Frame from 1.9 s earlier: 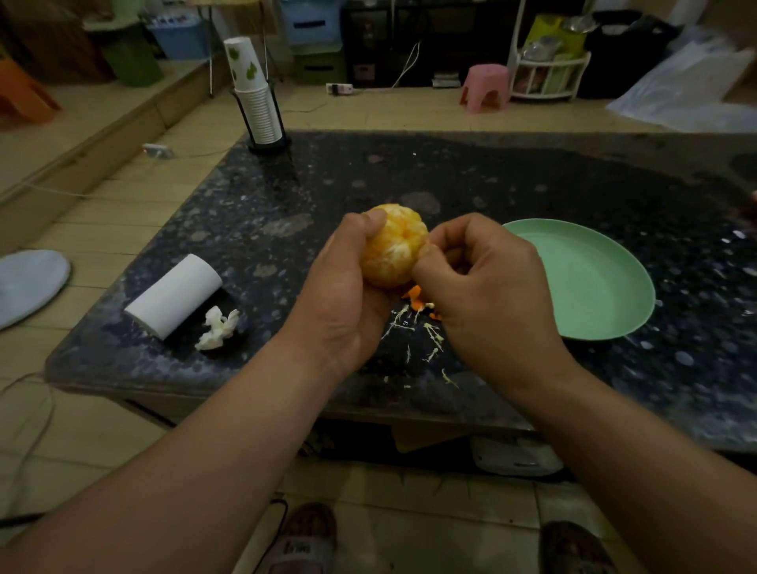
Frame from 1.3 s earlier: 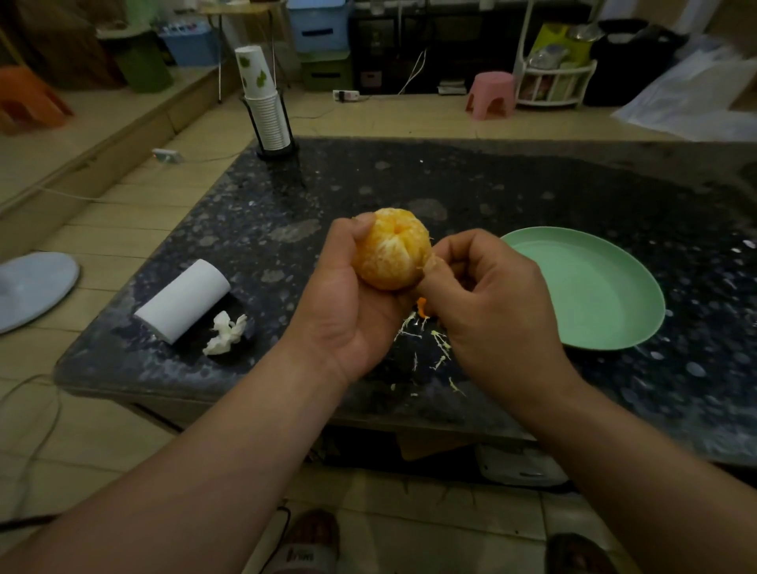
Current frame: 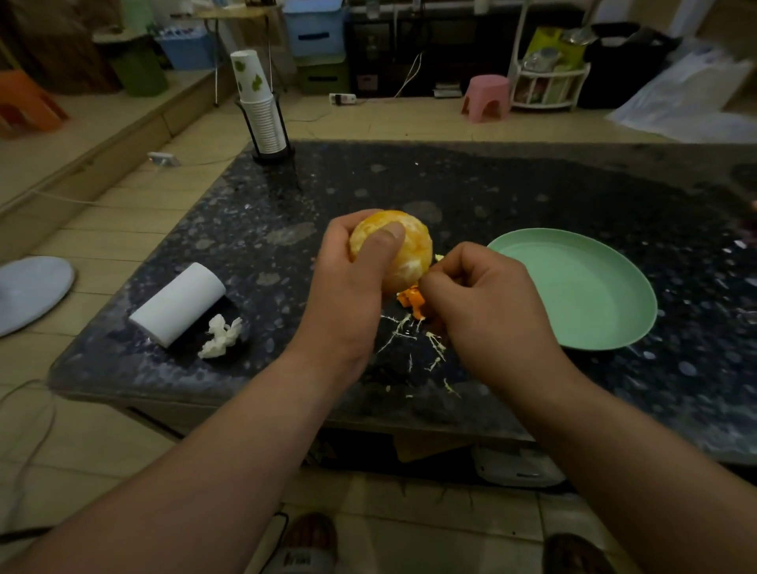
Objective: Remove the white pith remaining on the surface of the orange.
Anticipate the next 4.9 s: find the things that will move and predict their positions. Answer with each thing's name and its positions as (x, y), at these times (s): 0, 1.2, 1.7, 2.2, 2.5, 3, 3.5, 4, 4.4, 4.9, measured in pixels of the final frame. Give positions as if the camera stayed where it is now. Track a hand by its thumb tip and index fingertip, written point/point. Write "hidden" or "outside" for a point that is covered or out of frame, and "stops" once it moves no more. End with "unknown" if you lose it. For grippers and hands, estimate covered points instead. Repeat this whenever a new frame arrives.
left hand: (398, 232)/(386, 222) (364, 232)/(410, 247) (365, 227)/(417, 244) (365, 225)/(419, 242) (369, 223)/(416, 238) (372, 221)/(421, 234) (371, 224)/(418, 240) (367, 223)/(413, 237) (363, 221)/(408, 239) (376, 218)/(388, 235)
right hand: (426, 280)/(431, 296) (405, 276)/(412, 251) (407, 270)/(410, 260) (407, 270)/(410, 255) (412, 268)/(412, 241) (415, 272)/(414, 248) (415, 271)/(417, 262) (415, 272)/(412, 247) (419, 271)/(422, 250) (424, 267)/(424, 262)

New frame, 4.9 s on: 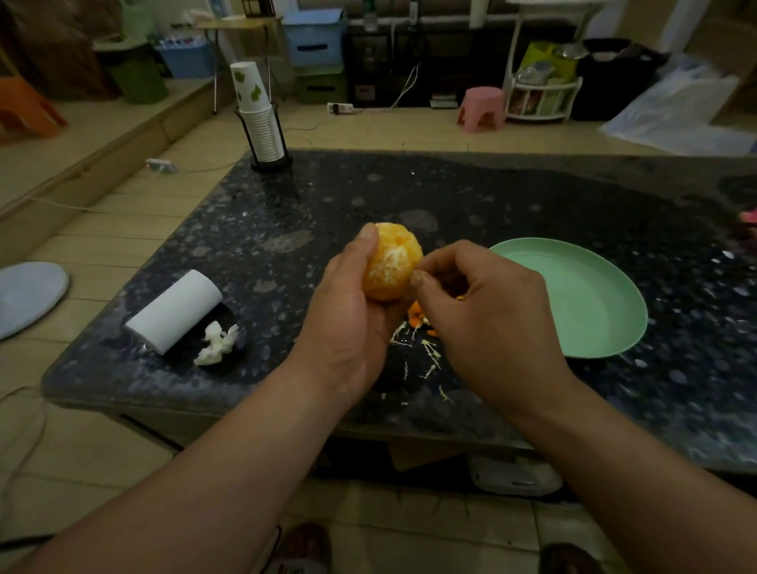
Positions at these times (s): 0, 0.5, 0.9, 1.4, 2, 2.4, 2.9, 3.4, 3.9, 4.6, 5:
left hand: (373, 227)/(384, 244) (378, 234)/(395, 245) (369, 233)/(397, 241) (374, 237)/(390, 246) (370, 229)/(384, 242) (383, 237)/(380, 238) (359, 235)/(383, 250) (362, 234)/(393, 248) (359, 232)/(398, 251) (363, 229)/(383, 248) (369, 232)/(382, 249)
right hand: (419, 275)/(420, 271) (422, 282)/(428, 287) (419, 265)/(417, 286) (421, 272)/(422, 289) (418, 271)/(412, 280) (416, 283)/(417, 300) (409, 292)/(411, 306) (396, 290)/(408, 271) (406, 291)/(411, 296) (404, 282)/(410, 279) (419, 283)/(418, 292)

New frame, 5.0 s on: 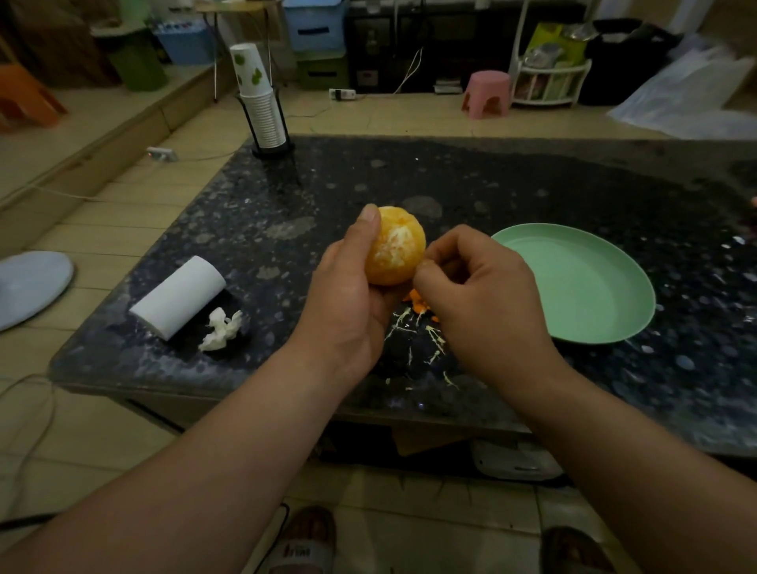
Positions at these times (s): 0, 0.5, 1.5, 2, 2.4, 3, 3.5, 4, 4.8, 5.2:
peeled orange: (392, 246) (391, 245) (387, 247) (392, 241) (372, 246) (345, 250) (346, 255) (370, 255) stops
left hand: (373, 214)/(386, 233) (371, 216)/(394, 231) (385, 216)/(380, 226) (373, 214)/(384, 226) (341, 214)/(387, 233) (320, 220)/(351, 239) (319, 223)/(352, 244) (348, 224)/(382, 244) (343, 225)/(382, 247) (353, 225)/(376, 246)
right hand: (423, 267)/(423, 276) (423, 271)/(421, 276) (418, 270)/(417, 275) (425, 267)/(434, 282) (425, 262)/(412, 257) (401, 310)/(407, 319) (384, 299)/(396, 262) (394, 268)/(398, 261) (396, 269)/(398, 268) (392, 273)/(398, 268)

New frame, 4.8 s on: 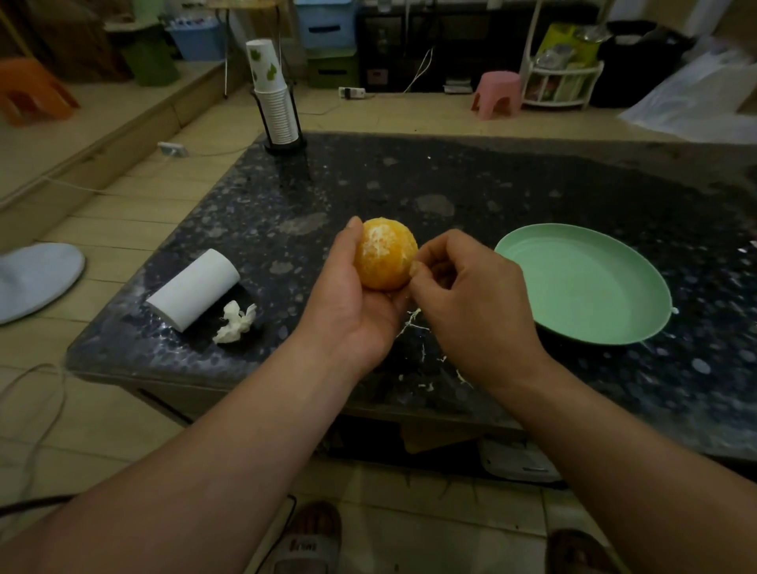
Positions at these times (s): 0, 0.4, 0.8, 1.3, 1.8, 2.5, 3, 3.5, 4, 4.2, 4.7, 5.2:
peeled orange: (386, 253) (386, 255) (394, 262) (385, 263) (392, 264) (401, 255) (401, 255) (411, 254) (415, 251) (415, 252) (412, 251) (393, 246)
left hand: (362, 220)/(399, 243) (372, 220)/(393, 243) (383, 228)/(401, 249) (368, 225)/(396, 250) (381, 228)/(400, 251) (366, 223)/(439, 253) (383, 214)/(410, 240) (396, 211)/(411, 238) (398, 209)/(424, 236) (398, 209)/(426, 234) (396, 210)/(422, 236) (359, 209)/(403, 239)
right hand: (414, 265)/(416, 264) (410, 269)/(416, 264) (424, 275)/(435, 285) (409, 276)/(416, 265) (417, 274)/(417, 263) (431, 269)/(439, 254) (431, 267)/(440, 253) (441, 256)/(453, 266) (444, 254)/(454, 262) (446, 255)/(454, 262) (448, 263)/(454, 268) (463, 276)/(455, 278)

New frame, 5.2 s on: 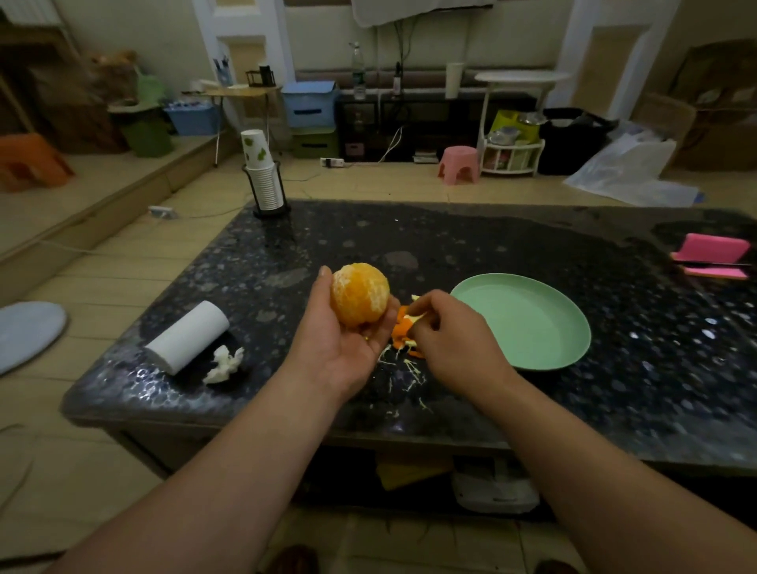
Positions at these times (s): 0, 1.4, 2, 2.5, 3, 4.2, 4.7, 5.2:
peeled orange: (360, 293) (358, 295) (358, 296) (349, 296) (349, 302) (352, 314) (368, 304) (362, 306)
left hand: (331, 266)/(368, 288) (337, 260)/(363, 281) (355, 255)/(363, 275) (328, 265)/(361, 287) (334, 271)/(365, 287) (334, 279)/(354, 301) (357, 287)/(378, 289) (352, 287)/(367, 290)
right hand: (415, 316)/(410, 317) (382, 293)/(383, 297) (381, 308)/(384, 311) (393, 314)/(396, 335) (376, 305)/(379, 298) (401, 337)/(413, 357) (391, 304)/(396, 288) (382, 312)/(382, 294)

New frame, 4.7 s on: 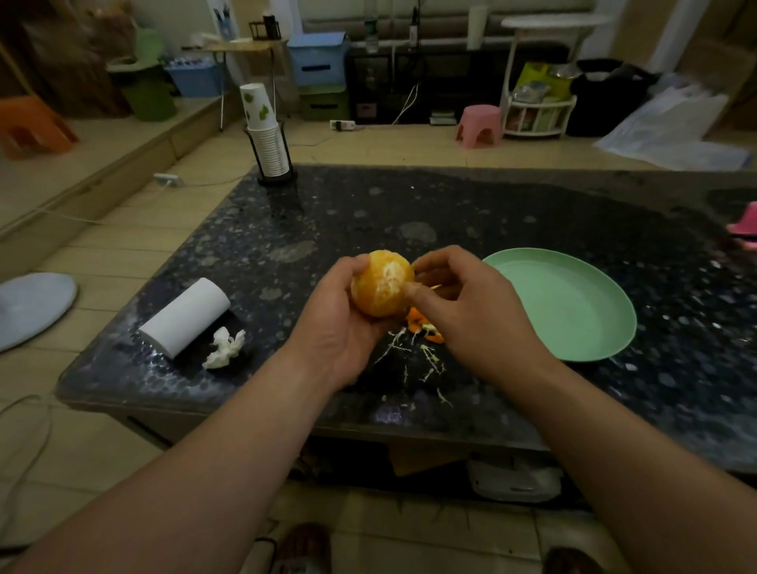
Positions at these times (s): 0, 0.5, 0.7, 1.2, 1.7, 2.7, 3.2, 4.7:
left hand: (369, 265)/(393, 267) (364, 265)/(380, 268) (364, 261)/(372, 263) (378, 264)/(380, 267) (392, 258)/(375, 258) (383, 269)/(390, 277) (372, 263)/(369, 267) (419, 319)/(397, 258)
right hand: (410, 286)/(415, 267) (399, 295)/(399, 275) (399, 294)/(399, 278) (403, 298)/(404, 288) (413, 289)/(412, 275) (409, 304)/(409, 306) (419, 326)/(426, 339) (425, 302)/(421, 312)

